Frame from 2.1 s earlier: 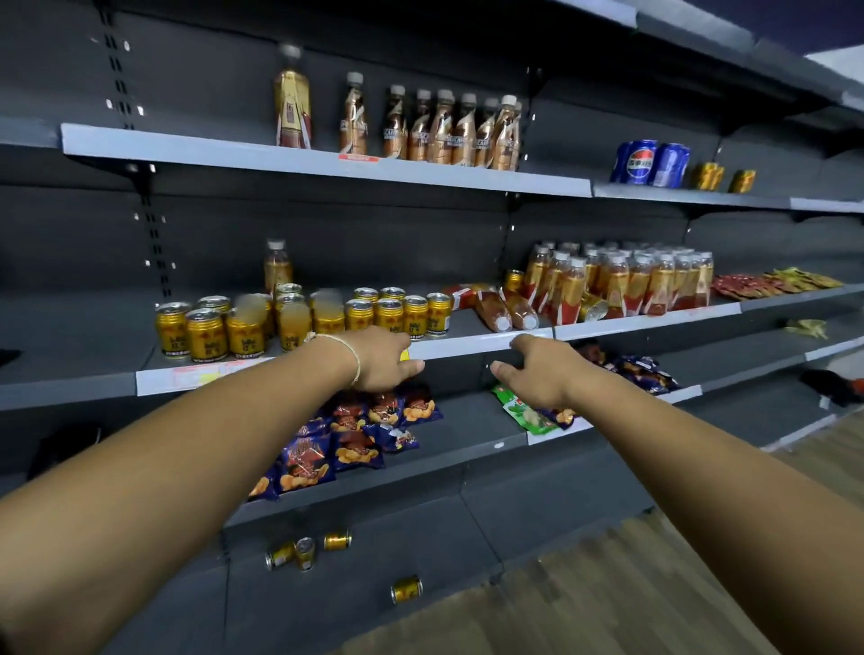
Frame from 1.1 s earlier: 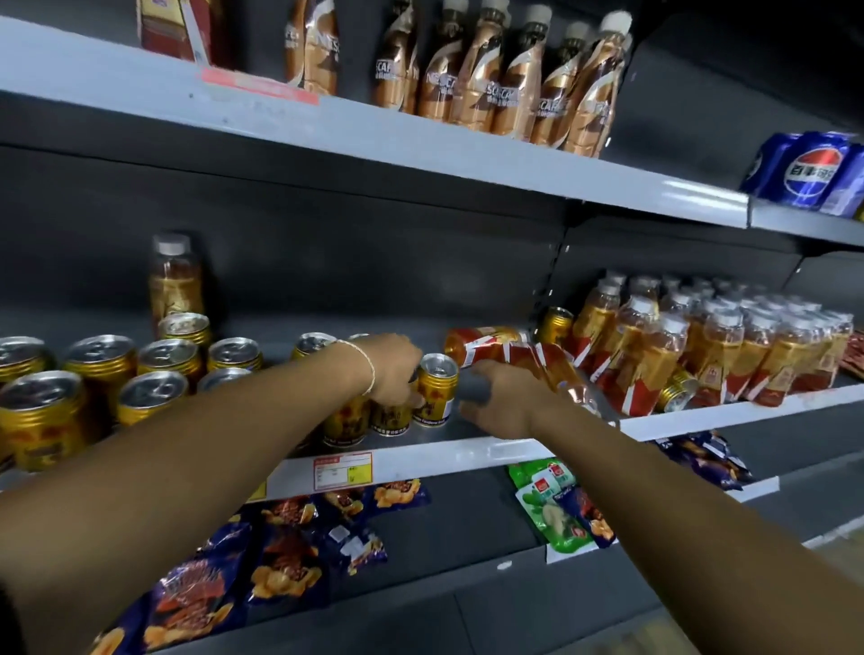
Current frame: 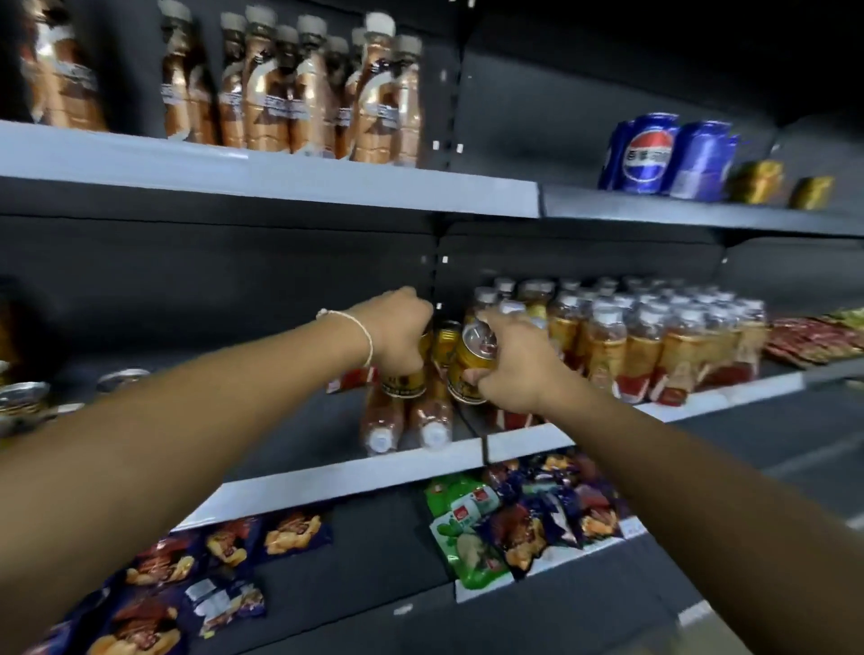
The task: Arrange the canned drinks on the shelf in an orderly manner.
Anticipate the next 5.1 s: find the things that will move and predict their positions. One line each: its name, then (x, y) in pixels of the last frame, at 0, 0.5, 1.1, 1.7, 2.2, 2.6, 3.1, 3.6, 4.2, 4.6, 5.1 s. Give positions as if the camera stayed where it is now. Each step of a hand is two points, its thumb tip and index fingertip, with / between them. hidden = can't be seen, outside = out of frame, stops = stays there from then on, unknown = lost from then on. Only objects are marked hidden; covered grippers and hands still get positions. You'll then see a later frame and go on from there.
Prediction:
gold Red Bull can: (402, 374) (708, 467) (829, 457) (809, 366) (785, 365) (769, 364) (775, 358) (772, 355) (772, 355) (772, 355) hidden
gold Red Bull can: (471, 362) (830, 497) outside (847, 380) (797, 338) (754, 331) (747, 330) (789, 331) hidden hidden hidden
amber energy drink bottle: hidden hidden hidden (733, 334) (733, 334) (733, 334) (733, 334) (733, 334) (752, 345) (828, 341) (762, 475)
amber energy drink bottle: hidden hidden hidden (749, 327) (749, 327) (749, 327) (749, 327) (749, 327) (761, 340) (822, 333) (778, 428)
left hand: (407, 352)/(414, 340) (747, 456)/(726, 438) (863, 449)/(857, 432) (814, 370)/(823, 352) (786, 350)/(785, 333) (769, 350)/(764, 340) (783, 346)/(767, 343) (750, 313)/(735, 308) (761, 340)/(753, 315) (833, 329)/(817, 298) (765, 426)/(741, 397)
right hand: (464, 372)/(477, 313) (837, 505)/(833, 458) outside (852, 376)/(846, 356) (794, 343)/(790, 334) (753, 337)/(738, 329) (731, 329)/(719, 326) (760, 292)/(744, 290) (766, 326)/(746, 295) (816, 319)/(804, 276) (768, 412)/(729, 359)

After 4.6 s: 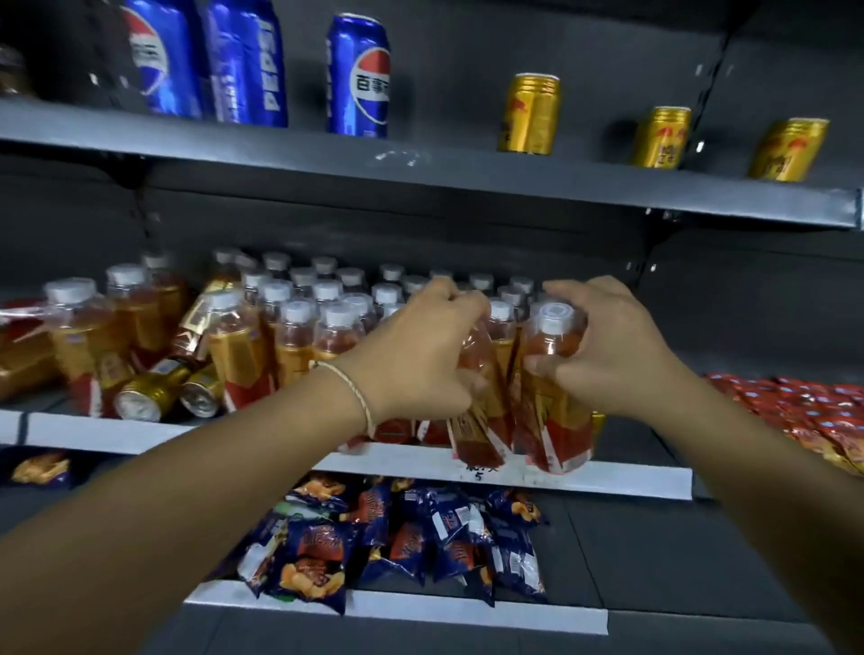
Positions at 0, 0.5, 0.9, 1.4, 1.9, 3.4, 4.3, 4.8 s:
amber energy drink bottle: (479, 398) (12, 547) outside outside outside outside outside outside
amber energy drink bottle: (555, 389) (170, 490) outside outside outside outside outside outside
left hand: (491, 379)/(493, 315) outside/(17, 429) outside outside outside outside outside outside
right hand: (524, 360)/(544, 280) (63, 470)/(86, 368) outside outside outside outside outside outside

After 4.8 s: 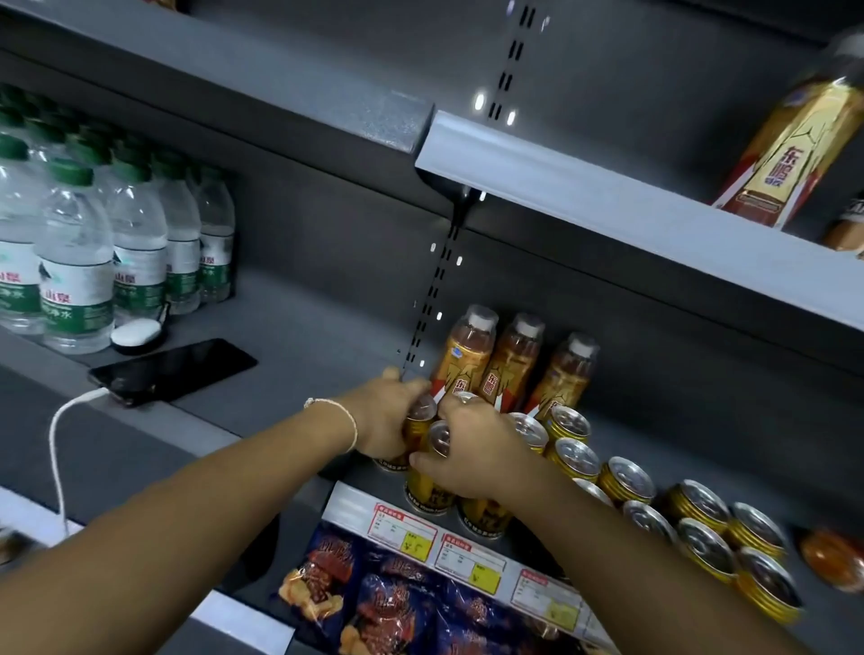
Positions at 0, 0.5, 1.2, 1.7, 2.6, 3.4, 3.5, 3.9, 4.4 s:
gold Red Bull can: (409, 432) (417, 348) outside hidden hidden outside outside outside hidden
gold Red Bull can: (432, 470) (487, 391) outside hidden hidden outside outside outside outside
left hand: (417, 451)/(434, 389) (427, 360)/(425, 319) outside unknown
right hand: (409, 453)/(438, 420) (493, 404)/(518, 341) outside unknown

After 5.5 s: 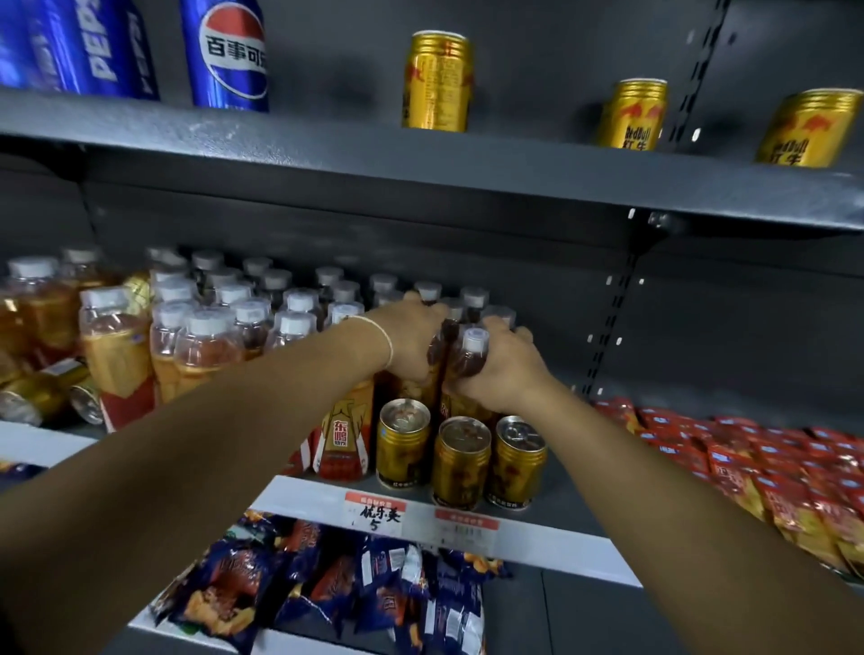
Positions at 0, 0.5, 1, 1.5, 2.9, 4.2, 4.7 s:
amber energy drink bottle: (424, 367) (419, 359) (381, 299) outside outside outside outside
amber energy drink bottle: (466, 374) (477, 364) (455, 310) (86, 429) outside outside outside
left hand: (427, 376)/(444, 314) (415, 356)/(441, 307) (326, 308)/(352, 207) outside outside outside outside
right hand: (446, 380)/(479, 326) (461, 361)/(497, 311) (405, 323)/(448, 201) outside outside outside outside

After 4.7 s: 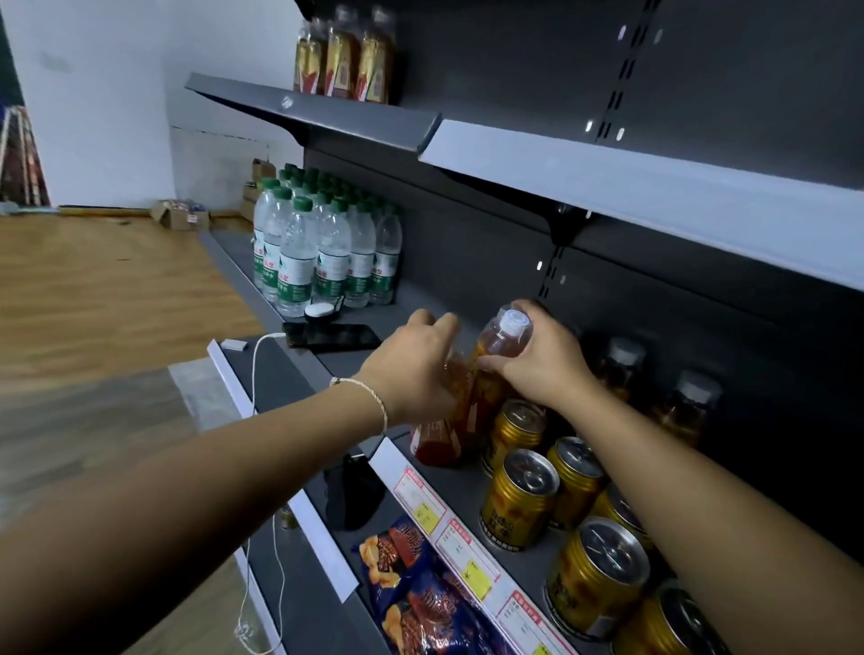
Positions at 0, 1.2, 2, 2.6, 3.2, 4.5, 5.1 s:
amber energy drink bottle: (440, 412) (459, 369) (459, 369) (459, 369) hidden hidden hidden
amber energy drink bottle: (491, 371) (502, 341) (502, 341) (502, 341) hidden hidden hidden
gold Red Bull can: (514, 435) hidden (505, 454) (555, 518) hidden hidden hidden
gold Red Bull can: (518, 498) (530, 509) (599, 498) outside hidden hidden hidden
left hand: (449, 380)/(448, 337) (542, 426)/(548, 393) (551, 447)/(549, 437) (634, 490)/(630, 429) unknown
right hand: (473, 363)/(509, 305) (493, 490)/(516, 448) (540, 508)/(608, 423) outside unknown

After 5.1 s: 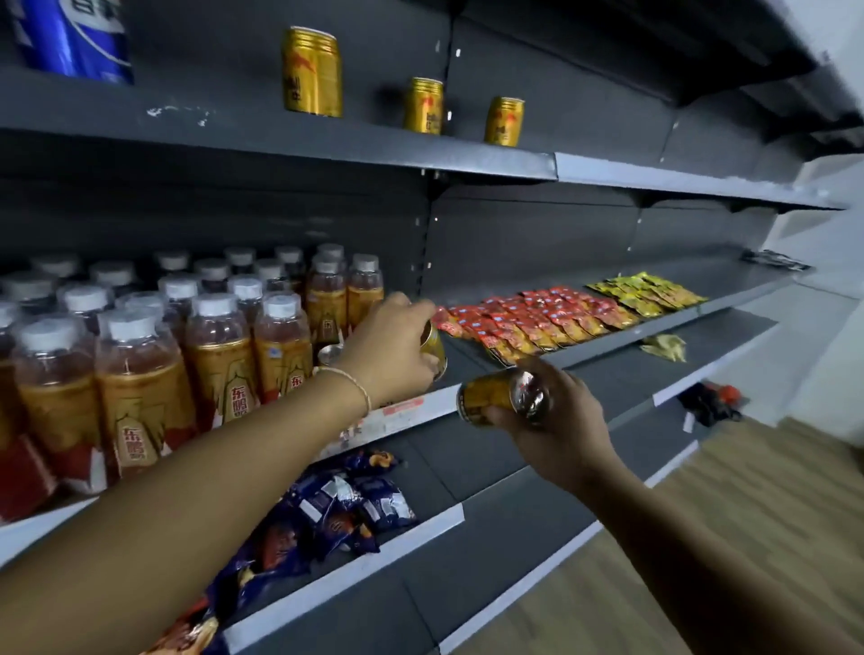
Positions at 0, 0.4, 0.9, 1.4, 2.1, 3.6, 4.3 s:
gold Red Bull can: (428, 351) hidden hidden hidden (344, 339) (344, 339) hidden
gold Red Bull can: (502, 397) (444, 318) (406, 298) (376, 322) (371, 334) (371, 334) hidden
amber energy drink bottle: (327, 300) (327, 300) (327, 300) (327, 300) (318, 299) (369, 258) outside
amber energy drink bottle: (365, 292) (365, 292) (365, 292) (365, 292) (365, 292) (418, 256) outside
left hand: (435, 358)/(430, 322) (367, 315)/(360, 272) (369, 337)/(359, 321) (346, 330)/(345, 335) (348, 274)/(334, 272) (382, 273)/(384, 197) outside
right hand: (491, 414)/(512, 366) (436, 330)/(456, 292) (401, 304)/(410, 268) (373, 336)/(364, 307) (370, 313)/(384, 320) (420, 287)/(425, 217) outside

